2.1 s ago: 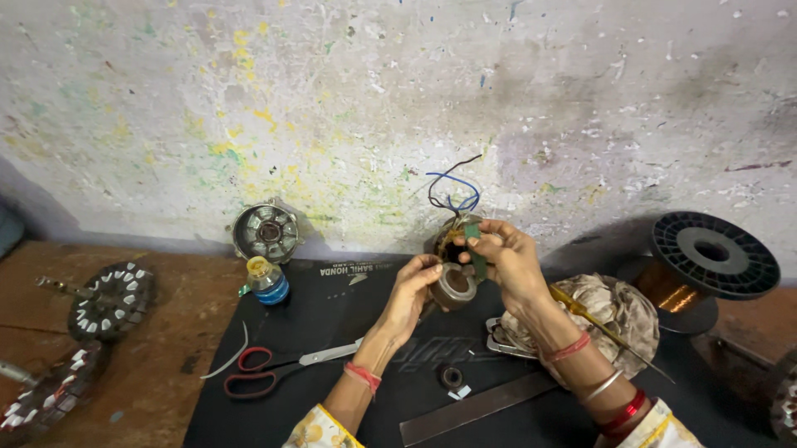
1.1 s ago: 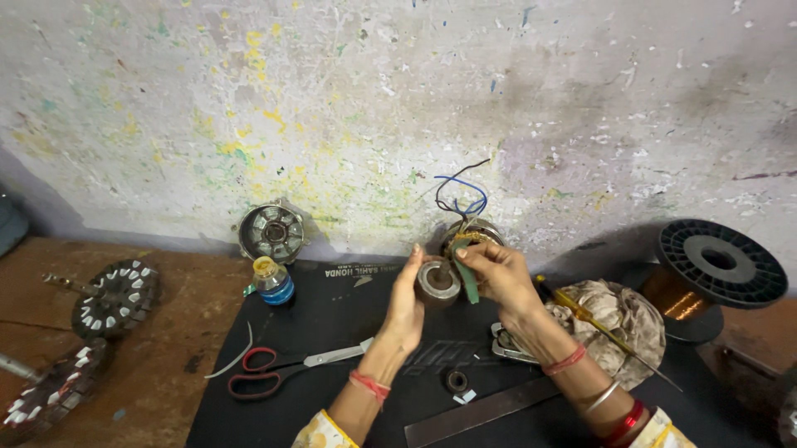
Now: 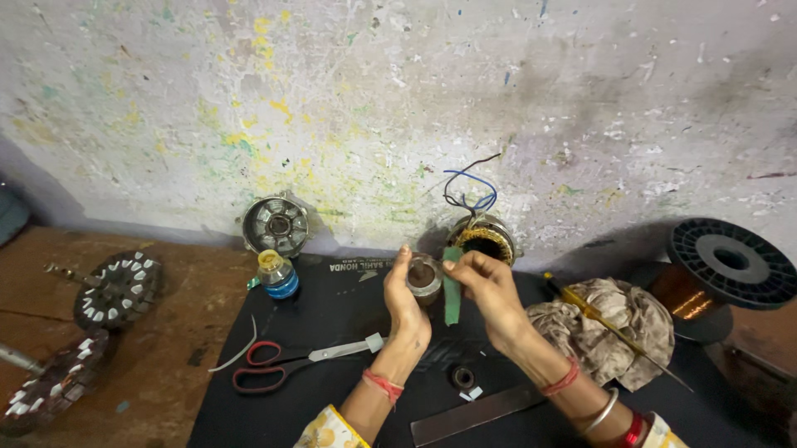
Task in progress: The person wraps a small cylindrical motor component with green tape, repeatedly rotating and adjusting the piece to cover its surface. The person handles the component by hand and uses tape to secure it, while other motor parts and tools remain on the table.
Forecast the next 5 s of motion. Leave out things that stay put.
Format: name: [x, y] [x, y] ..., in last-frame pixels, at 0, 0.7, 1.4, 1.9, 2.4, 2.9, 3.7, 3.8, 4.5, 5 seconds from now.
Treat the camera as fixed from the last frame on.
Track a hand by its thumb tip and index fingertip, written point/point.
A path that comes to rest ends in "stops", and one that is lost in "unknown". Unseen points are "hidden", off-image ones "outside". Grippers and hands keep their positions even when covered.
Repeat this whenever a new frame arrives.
cylindrical metal motor rotor: [423, 280] [432, 284] [423, 279] [423, 283] [428, 288] [430, 289] [439, 291] [433, 289] [444, 272] [445, 277]
green strip of tape or sandpaper: [452, 285] [447, 278] [444, 283] [444, 285] [451, 301] [449, 298] [482, 251] [487, 249] [462, 231] [465, 236]
left hand: [403, 252]/[418, 259] [413, 252]/[435, 259] [397, 253]/[419, 257] [397, 255]/[419, 258] [400, 256]/[424, 263] [405, 256]/[429, 266] [416, 255]/[442, 268] [412, 255]/[431, 262] [422, 259]/[431, 255] [421, 254]/[430, 261]
right hand: [448, 265]/[455, 279] [442, 264]/[431, 262] [436, 273]/[422, 261] [433, 272]/[421, 262] [437, 268]/[422, 259] [444, 264]/[426, 258] [490, 225]/[473, 226] [491, 221]/[475, 220] [472, 246]/[471, 235] [473, 249]/[471, 235]

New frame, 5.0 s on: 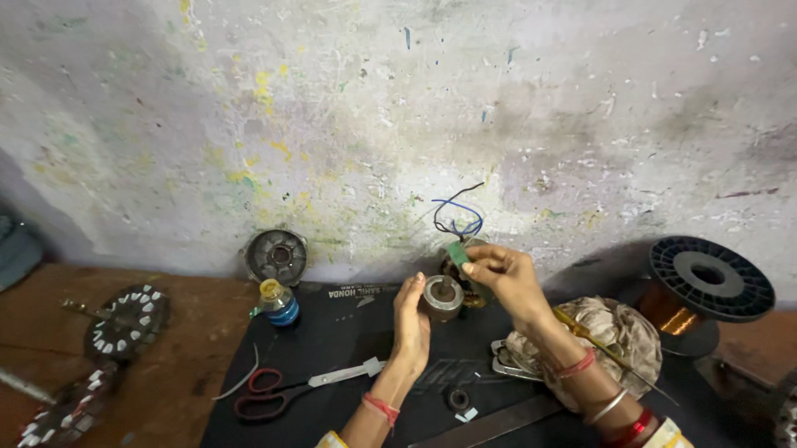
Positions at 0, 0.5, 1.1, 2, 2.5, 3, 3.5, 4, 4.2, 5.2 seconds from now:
cylindrical metal motor rotor: [442, 297] [425, 289] [439, 307] [427, 298] [429, 303] [452, 316] [440, 297] [439, 314] stops
green strip of tape or sandpaper: [460, 258] [466, 281] [454, 291] [448, 296] [447, 295] [466, 300] [453, 285] [436, 279] [445, 292] hidden
left hand: [418, 277]/[427, 282] [407, 271]/[423, 278] [426, 278]/[440, 287] [444, 300]/[441, 288] [447, 301]/[445, 290] [442, 300]/[454, 297] [428, 266]/[440, 267] [423, 282]/[436, 282] [433, 284]/[440, 292] [423, 283]/[440, 280]
right hand: [468, 270]/[465, 256] [460, 272]/[458, 276] [449, 279]/[455, 278] [450, 287]/[436, 285] [461, 281]/[439, 288] [462, 293]/[443, 290] [449, 283]/[438, 275] [445, 287]/[433, 285] [449, 280]/[433, 288] [446, 288]/[435, 279]

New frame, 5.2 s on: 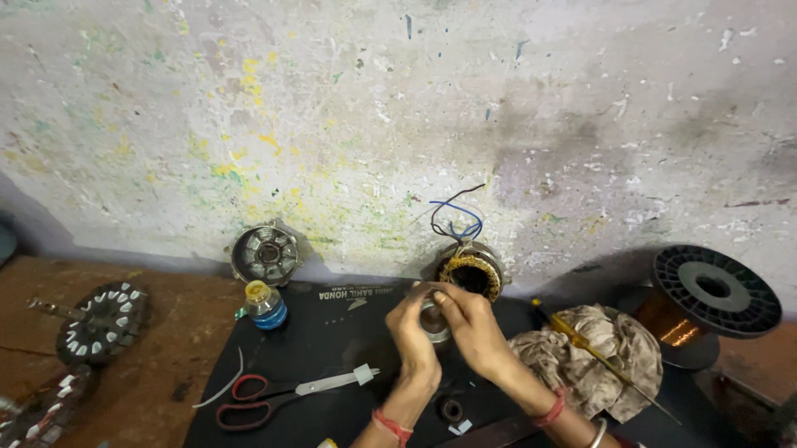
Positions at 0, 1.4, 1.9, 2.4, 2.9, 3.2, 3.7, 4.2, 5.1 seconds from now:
green strip of tape or sandpaper: hidden [465, 277] [422, 289] [434, 290] [430, 275] [426, 288] [449, 283] [426, 283] [427, 286]
left hand: [415, 290]/[432, 287] [407, 284]/[442, 301] [396, 289]/[414, 284] [396, 287]/[421, 298] [400, 288]/[427, 296] [392, 288]/[415, 294] stops
right hand: [439, 297]/[427, 287] [467, 266]/[441, 273] [434, 303]/[423, 284] [433, 293]/[415, 291] [432, 293]/[420, 302] [429, 299]/[411, 297] [456, 281]/[432, 290] [430, 301]/[415, 287] [431, 301]/[416, 299]

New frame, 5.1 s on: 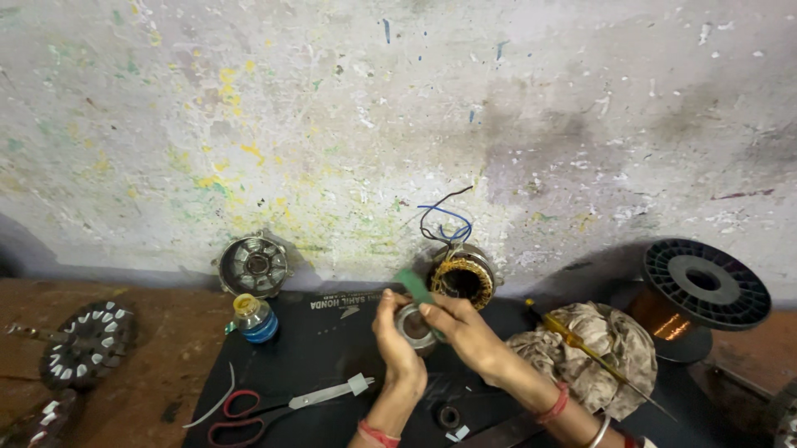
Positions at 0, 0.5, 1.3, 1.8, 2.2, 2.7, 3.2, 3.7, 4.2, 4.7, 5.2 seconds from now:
cylindrical metal motor rotor: [417, 327] [417, 329] [424, 329] [425, 328] [425, 326] [420, 321] [423, 310] [421, 307] [408, 305] [401, 313] [397, 314]
green strip of tape or sandpaper: [418, 291] [415, 295] [426, 273] [427, 272] [428, 277] [458, 268] [446, 261] [428, 269] [429, 258] [419, 290] [414, 308]
left hand: [383, 294]/[405, 303] [383, 296]/[408, 296] [392, 292]/[418, 305] [394, 293]/[420, 305] [394, 292]/[423, 298] [399, 290]/[415, 299] [407, 283]/[412, 291] [389, 280]/[408, 293] [381, 277]/[403, 287] [411, 292]/[405, 296] [393, 282]/[391, 296]
right hand: [423, 307]/[408, 304] [428, 315]/[413, 304] [428, 296]/[417, 296] [428, 292]/[415, 296] [432, 293]/[425, 295] [453, 277]/[445, 268] [450, 280]/[458, 264] [436, 289]/[440, 286] [443, 288]/[437, 257] [438, 307]/[433, 295] [421, 331]/[412, 304]

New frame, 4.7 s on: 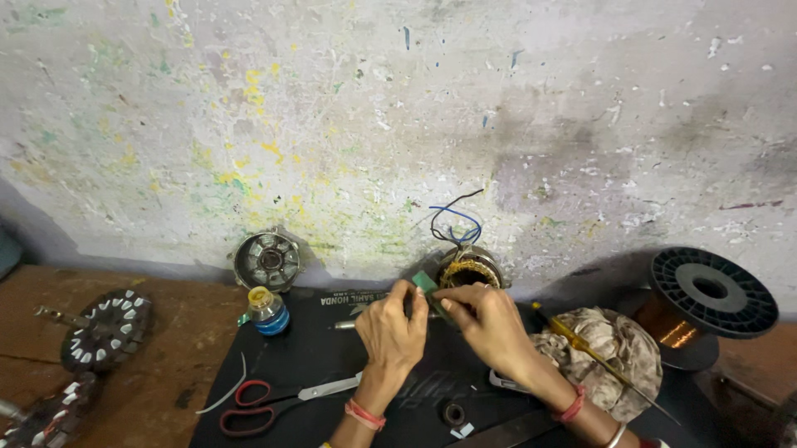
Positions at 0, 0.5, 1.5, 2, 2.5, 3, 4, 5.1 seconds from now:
green strip of tape or sandpaper: [428, 289] [424, 306] [432, 342] [430, 325] hidden hidden [429, 319] [426, 329]
left hand: [420, 290]/[415, 295] [403, 280]/[401, 294] [421, 302]/[414, 300] [415, 282]/[405, 305] [417, 289]/[411, 305] [418, 285]/[406, 305] [392, 276]/[387, 296] [409, 278]/[404, 307]
right hand: [447, 306]/[442, 295] [430, 329]/[422, 302] [425, 321]/[426, 325] [425, 333]/[428, 315] [428, 324]/[442, 326] [431, 334]/[430, 314] [439, 301]/[440, 326] [429, 319]/[425, 305]

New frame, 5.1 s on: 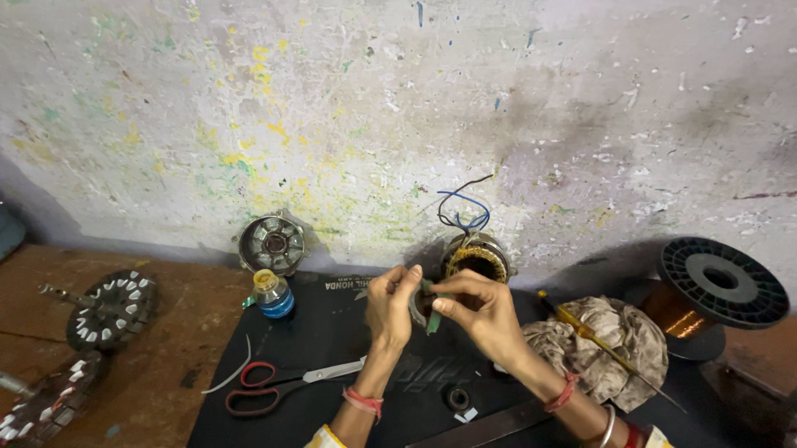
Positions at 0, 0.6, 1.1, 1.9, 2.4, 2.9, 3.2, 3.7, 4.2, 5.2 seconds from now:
cylindrical metal motor rotor: [416, 302] [408, 302] [414, 311] [416, 312] [416, 319] [418, 317] [412, 303] [415, 307] [415, 307] [418, 318]
green strip of tape or sandpaper: [433, 316] [440, 326] [443, 334] [440, 336] [440, 339] [443, 335] [445, 333] [448, 318] [459, 309] [436, 329]
left hand: [416, 266]/[411, 295] [425, 274]/[412, 290] [423, 278]/[413, 296] [417, 271]/[413, 296] [431, 277]/[423, 297] [428, 272]/[420, 299] [429, 290]/[416, 287] [409, 284]/[409, 280] [396, 277]/[412, 284] [422, 279]/[417, 298]
right hand: [436, 307]/[432, 293] [439, 314]/[443, 301] [443, 318]/[445, 308] [440, 322]/[445, 312] [438, 332]/[441, 321] [440, 332]/[438, 321] [442, 308]/[443, 310] [447, 302]/[446, 308] [459, 285]/[447, 293] [440, 336]/[443, 332]

